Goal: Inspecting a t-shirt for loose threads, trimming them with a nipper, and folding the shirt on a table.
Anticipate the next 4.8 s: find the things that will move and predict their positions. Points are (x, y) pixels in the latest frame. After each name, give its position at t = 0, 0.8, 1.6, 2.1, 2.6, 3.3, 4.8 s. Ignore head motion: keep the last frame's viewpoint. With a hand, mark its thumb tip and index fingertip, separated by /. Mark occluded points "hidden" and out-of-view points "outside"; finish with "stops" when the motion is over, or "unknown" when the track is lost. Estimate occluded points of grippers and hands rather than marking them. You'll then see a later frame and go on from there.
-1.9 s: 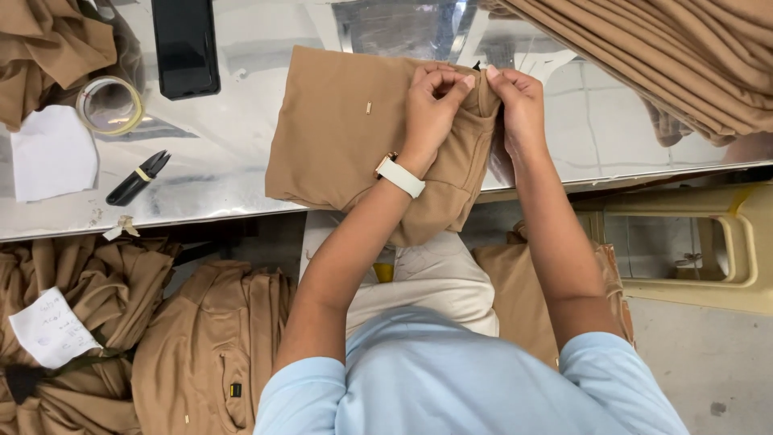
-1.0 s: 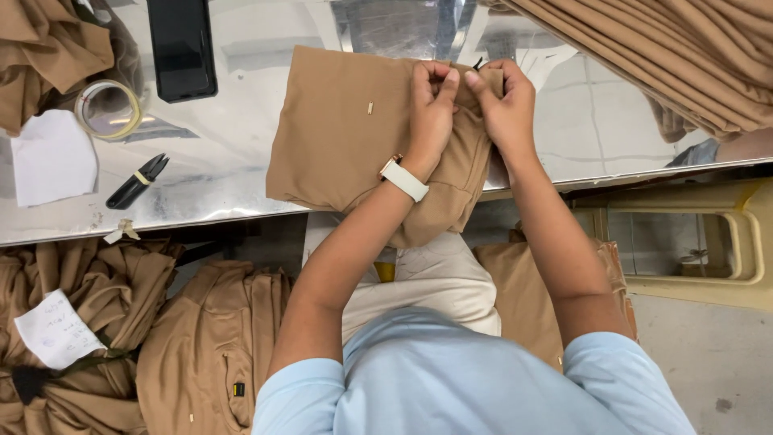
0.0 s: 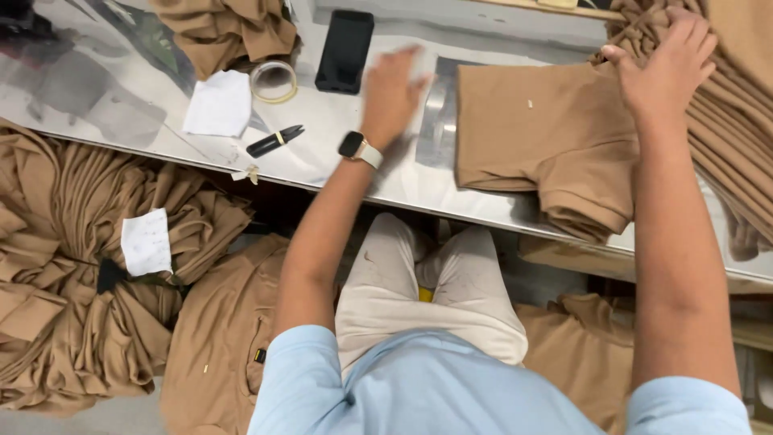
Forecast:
black smartphone: (345, 51) (361, 50) (409, 33) (409, 37) (403, 33) stops
left hand: (433, 78)/(424, 58) (377, 61)/(334, 19) (398, 38)/(392, 21) (382, 27)/(390, 31) (387, 45)/(387, 30) (402, 50)/(387, 28) (370, 28)/(376, 33)
right hand: (600, 54)/(661, 27) (396, 101)/(408, 77) (397, 91)/(412, 46) (399, 88)/(410, 50) (411, 87)/(408, 50) (410, 69)/(406, 52) (401, 90)/(403, 50)

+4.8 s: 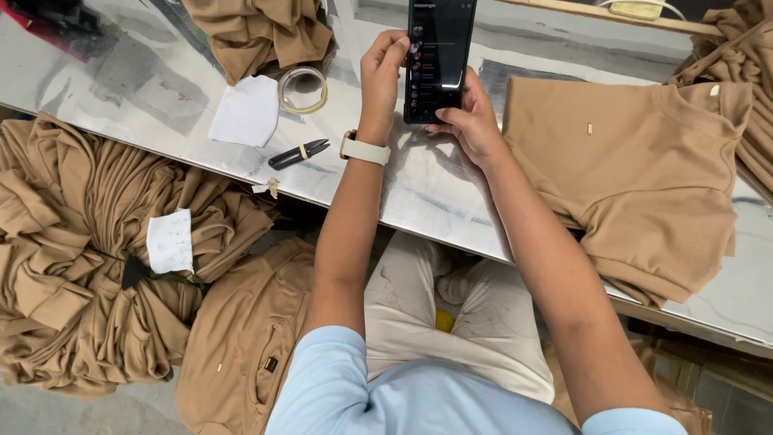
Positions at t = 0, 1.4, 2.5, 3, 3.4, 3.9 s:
left hand: (406, 42)/(413, 48) (416, 56)/(420, 45) (412, 43)/(416, 49) (408, 42)/(417, 46) (408, 43)/(417, 48) (412, 47)/(419, 46)
right hand: (436, 111)/(442, 67) (430, 110)/(444, 65) (420, 114)/(449, 59) (425, 110)/(448, 63) (430, 100)/(449, 62) (436, 92)/(448, 68)

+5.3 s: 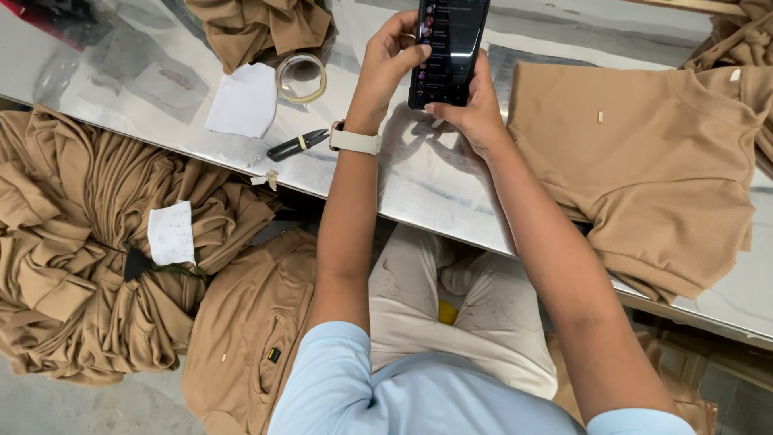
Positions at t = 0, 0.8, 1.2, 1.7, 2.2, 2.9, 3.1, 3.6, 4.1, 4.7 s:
left hand: (427, 49)/(431, 17) (420, 61)/(430, 6) (430, 94)/(444, 21) (432, 91)/(445, 25) (427, 99)/(438, 23) (437, 94)/(443, 25) (440, 92)/(441, 24) (436, 97)/(442, 25) (429, 97)/(439, 27) (421, 89)/(437, 27)
right hand: (427, 104)/(452, 49) (439, 95)/(455, 46) (459, 93)/(463, 41) (449, 83)/(464, 48) (456, 100)/(457, 45) (456, 85)/(456, 46) (450, 94)/(455, 49) (446, 102)/(455, 46) (447, 100)/(455, 48) (460, 88)/(451, 57)

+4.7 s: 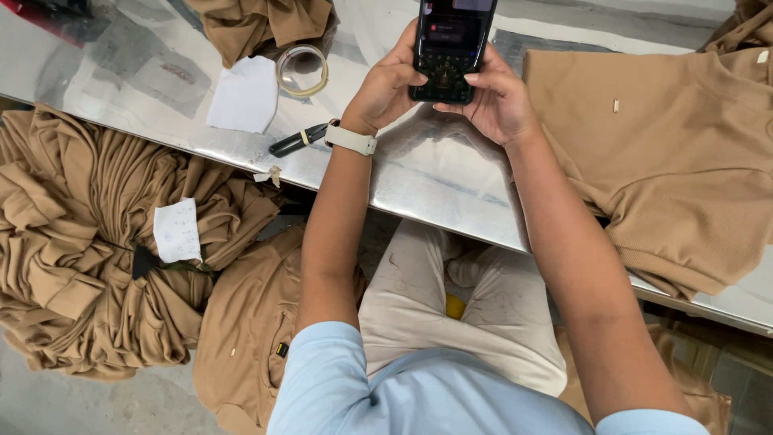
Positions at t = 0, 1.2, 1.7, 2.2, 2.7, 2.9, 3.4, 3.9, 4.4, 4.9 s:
left hand: (424, 81)/(440, 15) (441, 88)/(445, 16) (427, 87)/(441, 13) (425, 88)/(440, 16) (431, 95)/(441, 18) (444, 94)/(444, 16) (438, 96)/(443, 20) (432, 94)/(440, 20) (424, 94)/(437, 18) (425, 96)/(437, 18)
right hand: (465, 80)/(455, 47) (469, 89)/(459, 45) (464, 85)/(458, 54) (460, 87)/(453, 55) (473, 75)/(454, 52) (470, 78)/(454, 51) (465, 94)/(451, 53) (467, 100)/(449, 55) (461, 99)/(450, 57) (460, 99)/(452, 60)

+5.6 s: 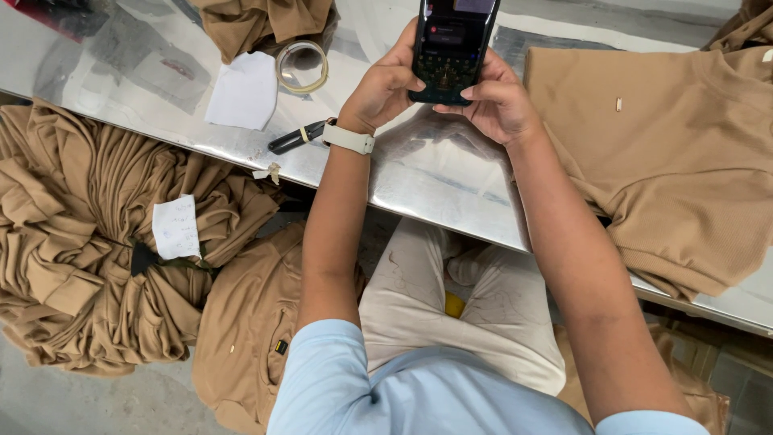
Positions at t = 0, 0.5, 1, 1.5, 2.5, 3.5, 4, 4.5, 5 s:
left hand: (422, 85)/(443, 16) (423, 85)/(443, 15) (427, 86)/(444, 14) (447, 92)/(451, 18) (447, 89)/(449, 15) (429, 82)/(445, 15) (430, 87)/(448, 15) (432, 95)/(451, 18) (432, 96)/(443, 13)
right hand: (461, 95)/(455, 55) (460, 94)/(455, 55) (461, 92)/(456, 47) (464, 79)/(458, 50) (460, 87)/(457, 49) (474, 88)/(457, 50) (452, 87)/(460, 44) (457, 74)/(461, 46) (479, 87)/(459, 49)

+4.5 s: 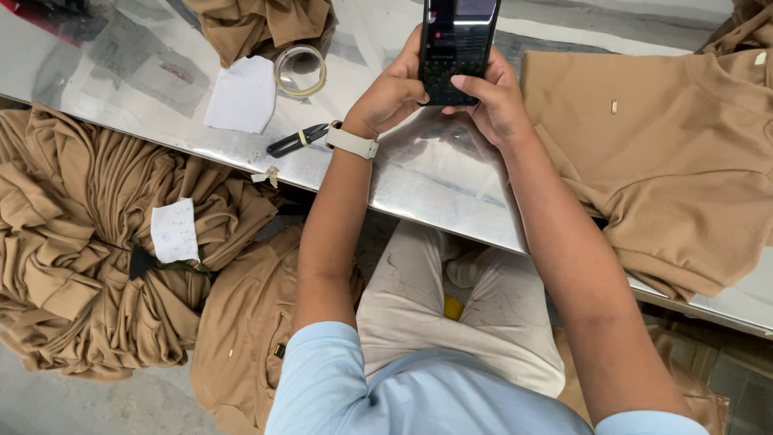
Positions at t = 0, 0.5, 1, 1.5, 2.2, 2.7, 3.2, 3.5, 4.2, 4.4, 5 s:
right hand: (453, 77)/(457, 50) (475, 91)/(455, 53) (477, 91)/(456, 55) (479, 89)/(458, 55) (482, 84)/(458, 55) (460, 94)/(455, 52) (454, 85)/(456, 53) (455, 88)/(456, 54) (469, 87)/(455, 52) stops

